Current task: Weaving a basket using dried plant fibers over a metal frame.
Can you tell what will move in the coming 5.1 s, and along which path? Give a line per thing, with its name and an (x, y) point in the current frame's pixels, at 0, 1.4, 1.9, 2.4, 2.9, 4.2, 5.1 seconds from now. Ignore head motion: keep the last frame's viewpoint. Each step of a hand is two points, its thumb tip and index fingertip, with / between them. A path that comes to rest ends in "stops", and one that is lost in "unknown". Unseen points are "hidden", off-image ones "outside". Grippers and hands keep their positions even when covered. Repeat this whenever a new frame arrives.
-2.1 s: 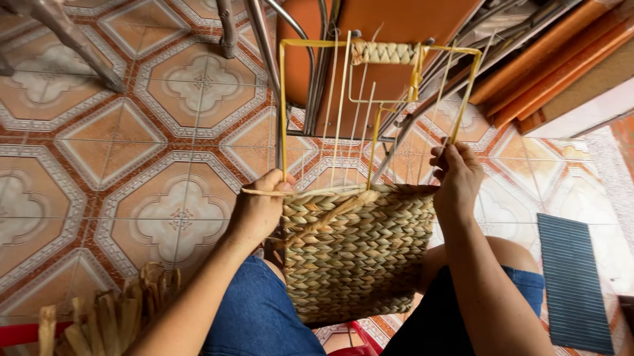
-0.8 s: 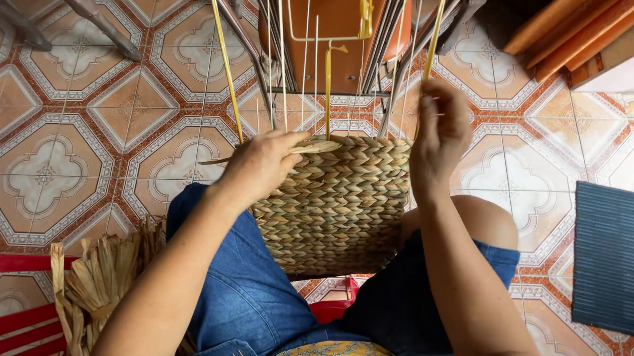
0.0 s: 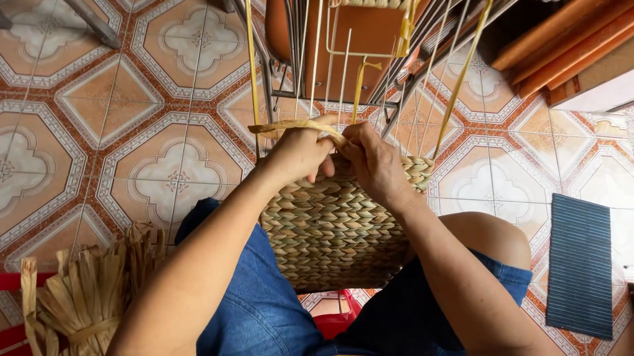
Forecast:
partly woven basket on yellow metal frame: (342, 180) (343, 182) (340, 184) (336, 185) (330, 180) (327, 187) (334, 192)
thin pale stick: (316, 59) (316, 59) (316, 59) (316, 59) (316, 59) (231, 88) hidden
left hand: (329, 143)/(340, 121) (311, 162)/(311, 155) (324, 148)/(336, 143) (294, 154)/(291, 151) (291, 166)/(301, 152) (258, 111)/(280, 116) (283, 154)/(271, 139)
right hand: (349, 144)/(349, 139) (332, 163)/(329, 139) (340, 145)/(340, 141) (326, 151)/(320, 145) (342, 141)/(337, 139) (320, 137)/(322, 136) (310, 144)/(315, 141)

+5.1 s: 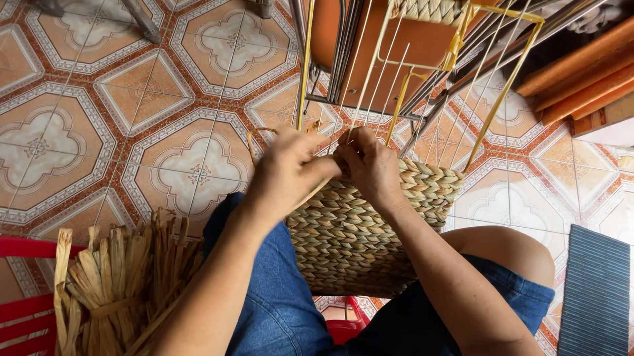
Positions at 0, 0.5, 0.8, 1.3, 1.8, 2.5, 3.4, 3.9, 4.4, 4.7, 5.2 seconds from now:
partly woven basket on yellow metal frame: (365, 193) (363, 191) (361, 191) (354, 191) (370, 185) (400, 172) stops
left hand: (318, 153)/(308, 138) (325, 156)/(317, 146) (323, 147)/(321, 132) (324, 154)/(321, 135) (308, 157)/(306, 154) (408, 64)/(406, 50) (417, 107)/(410, 92) (415, 112)/(415, 98) (404, 116)/(403, 101) (405, 105)/(395, 107) (372, 82)/(383, 90)
right hand: (342, 146)/(347, 144) (333, 156)/(333, 148) (340, 147)/(344, 142) (332, 151)/(328, 152) (372, 109)/(368, 100) (383, 95)/(381, 91) (433, 97)/(431, 94) (428, 114)/(430, 111) (421, 107)/(417, 109) (450, 78)/(445, 83) (492, 45)/(478, 51)

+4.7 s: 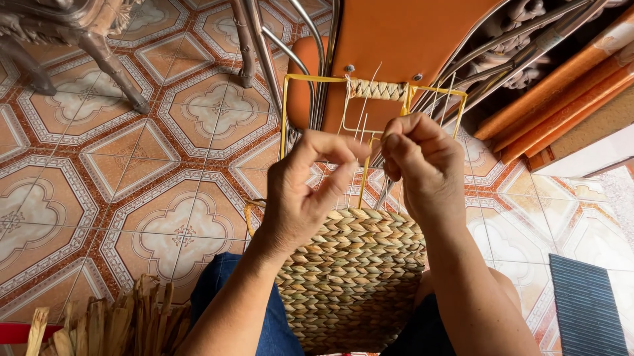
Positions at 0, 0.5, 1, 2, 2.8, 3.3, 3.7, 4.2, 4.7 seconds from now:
partly woven basket on yellow metal frame: (357, 227) (357, 227) (357, 227) (352, 221) (350, 224) (343, 221) (335, 228) stops
metal scissors with dark handles: hidden hidden hidden hidden hidden (442, 225) (362, 223) stops
left hand: (356, 164)/(349, 167) (333, 141)/(344, 146) (313, 133)/(322, 137) (334, 176)/(329, 176) (327, 170)/(317, 160) (329, 177)/(323, 177) (317, 186)/(311, 188) (319, 189)/(314, 191) (322, 180)/(315, 183)
right hand: (393, 136)/(390, 140) (426, 104)/(416, 110) (437, 102)/(428, 106) (419, 212)/(413, 210) (435, 234)/(432, 210) (445, 246)/(447, 205) (383, 251)/(372, 214) (377, 249)/(366, 211) (377, 252)/(364, 216)

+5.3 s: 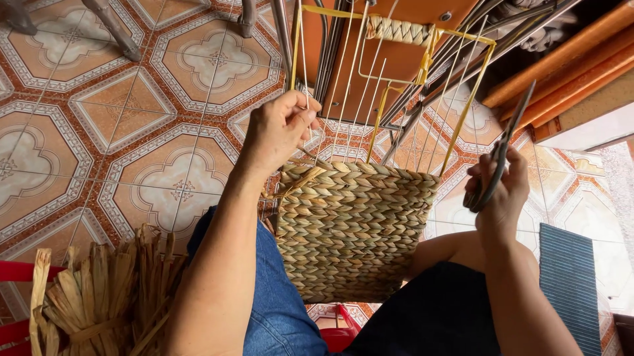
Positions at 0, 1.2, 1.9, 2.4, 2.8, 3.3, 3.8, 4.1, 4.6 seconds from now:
partly woven basket on yellow metal frame: (361, 186) (357, 187) (346, 184) (361, 185) (365, 186) (363, 184) (356, 183) (355, 180) (351, 178)
long dried fiber strip: (37, 305) (37, 305) (37, 305) (37, 305) (53, 270) (24, 265) (170, 217) (173, 186) (163, 166)
thin pale stick: (307, 104) (307, 134) (335, 86) (316, 119) (316, 119) (317, 117) (332, 137) (342, 159) (328, 186)
left hand: (312, 112)/(317, 111) (316, 119)/(314, 123) (308, 158)/(306, 138) (281, 163)/(276, 166) (44, 263)/(22, 274) (23, 260)/(27, 259) (301, 162)/(304, 145) (312, 147)/(309, 143) (313, 153)/(310, 145)
right hand: (490, 158)/(498, 148) (483, 161)/(482, 153) (342, 144)/(333, 137) (327, 148)/(327, 146) (328, 148)/(328, 147) (328, 148)/(327, 147) (331, 148)/(331, 149) (336, 157)/(339, 153) (328, 168)/(329, 164)

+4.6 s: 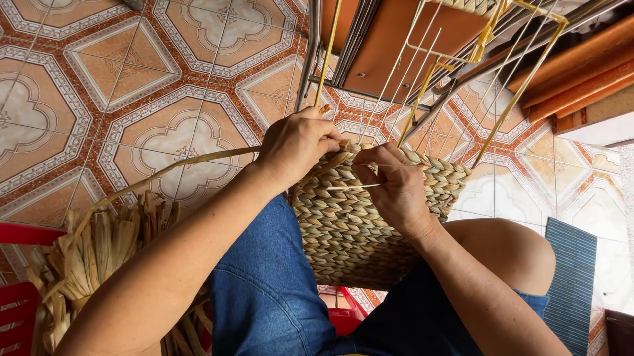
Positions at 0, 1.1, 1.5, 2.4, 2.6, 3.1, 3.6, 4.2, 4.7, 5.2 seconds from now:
long dried fiber strip: (178, 165) (121, 192) (195, 145) (287, 163) (272, 167) (271, 171) (197, 154) (269, 37) (266, 45) (333, 52)
thin pale stick: (354, 187) (307, 139) (315, 128) (309, 118) (310, 100) (334, 80) (298, 132) (299, 129) (292, 101) hidden
left hand: (338, 147)/(334, 138) (281, 122)/(276, 116) (319, 144)/(313, 148) (306, 131)/(282, 99) (297, 116)/(281, 96) (298, 143)/(285, 132) (290, 143)/(289, 140) (316, 116)/(316, 88) (319, 114)/(328, 117) (291, 116)/(300, 114)
right hand: (355, 167)/(356, 163) (332, 142)/(329, 135) (335, 136)/(339, 126) (327, 142)/(322, 133) (326, 142)/(325, 134) (334, 127)/(336, 128) (324, 140)/(322, 129) (323, 130)/(331, 115) (321, 125)/(323, 121) (332, 124)/(324, 121)

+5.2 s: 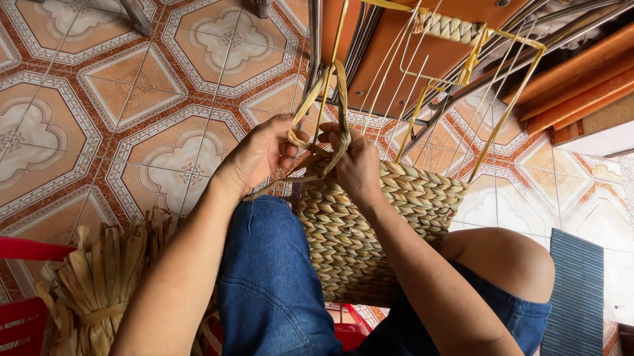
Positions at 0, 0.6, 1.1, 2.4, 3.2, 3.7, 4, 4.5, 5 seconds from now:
partly woven basket on yellow metal frame: (384, 188) (385, 188) (382, 186) (381, 188) (382, 195) (380, 203) (395, 225) (456, 179) (385, 192)
long dried fiber strip: (335, 69) (253, 97) (159, 106) (274, 110) (294, 134) (280, 161) (291, 190) (339, 126) (291, 160)
left hand: (294, 128)/(303, 126) (245, 105)/(248, 108) (101, 81)/(140, 83) (303, 145)/(293, 140) (316, 138)/(317, 141) (297, 150)/(309, 147) (306, 176)/(318, 177) (359, 108)/(373, 112) (304, 151)/(313, 151)
right hand: (334, 136)/(326, 132) (383, 111)/(368, 109) (342, 104)/(327, 100) (314, 118)/(313, 115) (336, 132)/(332, 123) (351, 165)/(353, 168) (353, 208)/(356, 202) (414, 182)/(425, 171) (368, 174)/(377, 180)

